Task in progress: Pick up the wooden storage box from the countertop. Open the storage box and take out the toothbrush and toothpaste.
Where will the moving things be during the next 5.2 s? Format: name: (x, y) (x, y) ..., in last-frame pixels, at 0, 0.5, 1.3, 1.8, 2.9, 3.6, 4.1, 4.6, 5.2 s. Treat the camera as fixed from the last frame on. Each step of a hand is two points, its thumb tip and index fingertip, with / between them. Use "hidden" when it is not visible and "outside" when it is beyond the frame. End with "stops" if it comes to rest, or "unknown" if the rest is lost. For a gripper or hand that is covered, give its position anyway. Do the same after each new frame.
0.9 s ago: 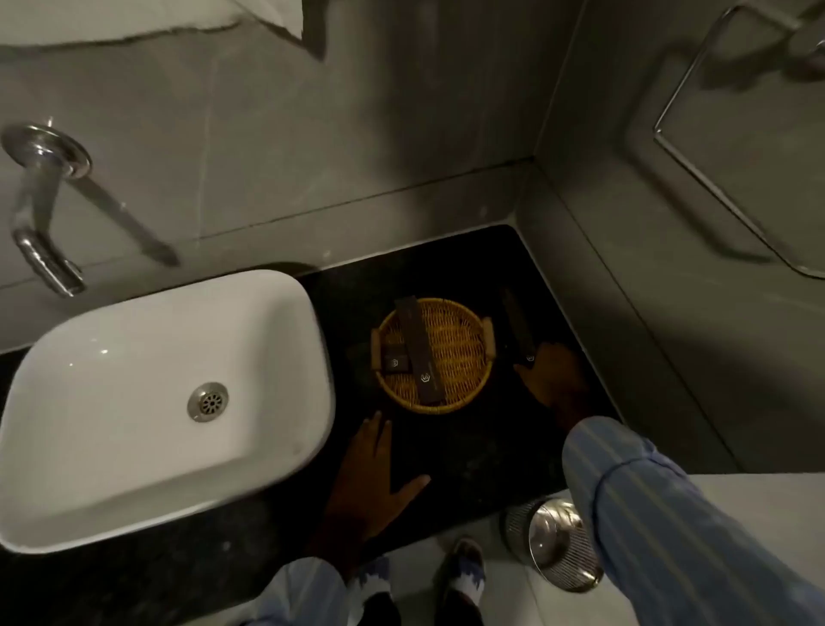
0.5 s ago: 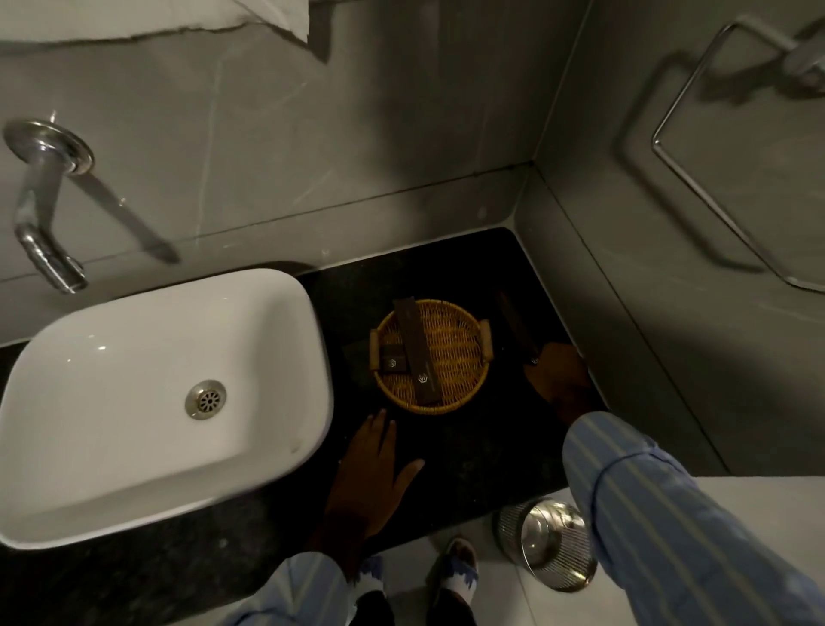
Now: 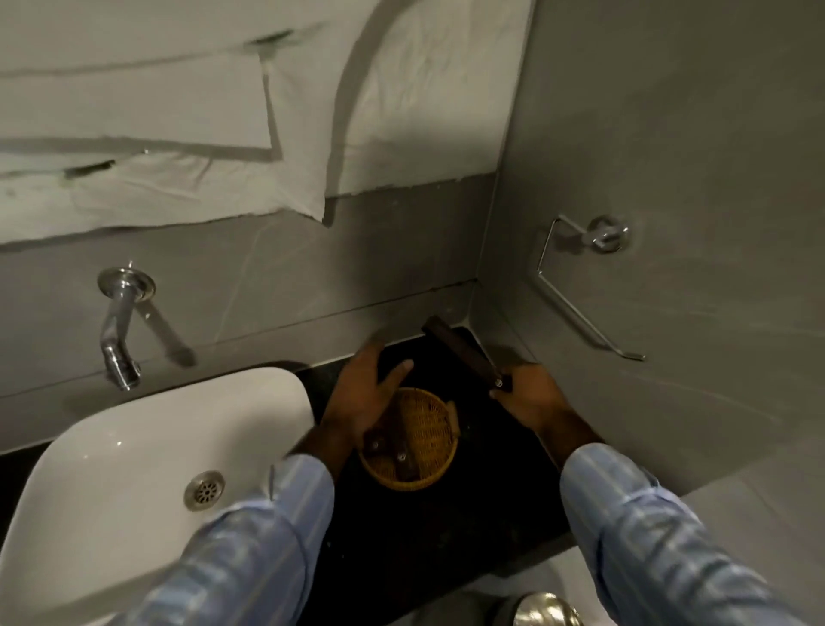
long dark brown box: (465, 352) (445, 332) (446, 339) (446, 318) (426, 257) (452, 243) (479, 239) (522, 212) (486, 404)
white toothbrush: hidden hidden hidden hidden hidden (405, 333) (422, 319) (397, 312) (433, 392)
small red and white toothpaste tube: hidden hidden hidden hidden hidden (395, 328) (429, 324) (382, 341) (435, 409)
left hand: (410, 360)/(388, 341) (412, 309)/(403, 302) (410, 302)/(401, 300) (421, 308)/(408, 293) (370, 311)/(397, 318) (392, 308)/(408, 313) (423, 331)/(420, 319) (370, 348)/(372, 337) (430, 419)/(430, 418)
right hand: (492, 391)/(501, 385) (482, 386)/(493, 362) (480, 392)/(490, 375) (492, 334)/(480, 339) (422, 244)/(429, 245) (450, 243)/(461, 241) (463, 258)/(487, 247) (505, 233)/(527, 223) (488, 421)/(490, 415)

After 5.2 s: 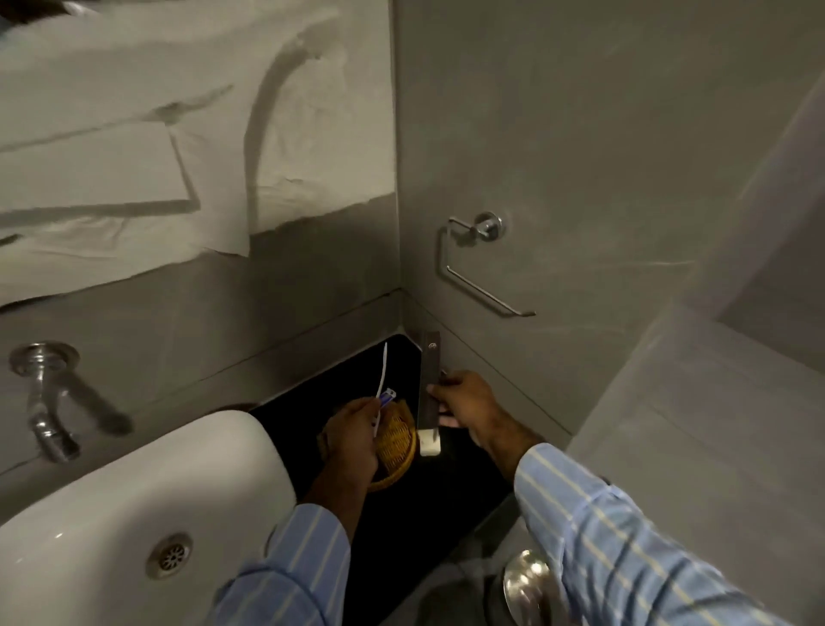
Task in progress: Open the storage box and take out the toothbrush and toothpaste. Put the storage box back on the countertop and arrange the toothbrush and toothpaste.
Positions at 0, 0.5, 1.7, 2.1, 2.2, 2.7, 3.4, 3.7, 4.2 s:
long dark brown box: (429, 385) (515, 511) hidden (515, 593) (515, 593) (515, 593) hidden hidden hidden
white toothbrush: (380, 385) (480, 484) (510, 489) (481, 459) (471, 448) (412, 412) (366, 399) (369, 411) (367, 420)
small red and white toothpaste tube: (385, 399) (479, 501) (504, 501) (460, 445) (446, 429) (398, 383) (385, 388) (382, 395) (379, 403)
left hand: (383, 408)/(383, 409) (478, 506)/(478, 502) (502, 506)/(497, 497) (468, 458)/(468, 445) (450, 442)/(448, 426) (396, 391)/(393, 384) (359, 384)/(351, 376) (364, 392)/(358, 382) (359, 399)/(356, 388)
right hand: (432, 394)/(433, 390) (519, 512)/(519, 512) (567, 520)/(568, 530) (481, 449)/(475, 434) (458, 441)/(451, 429) (399, 392)/(398, 387) (386, 390)/(388, 396) stops

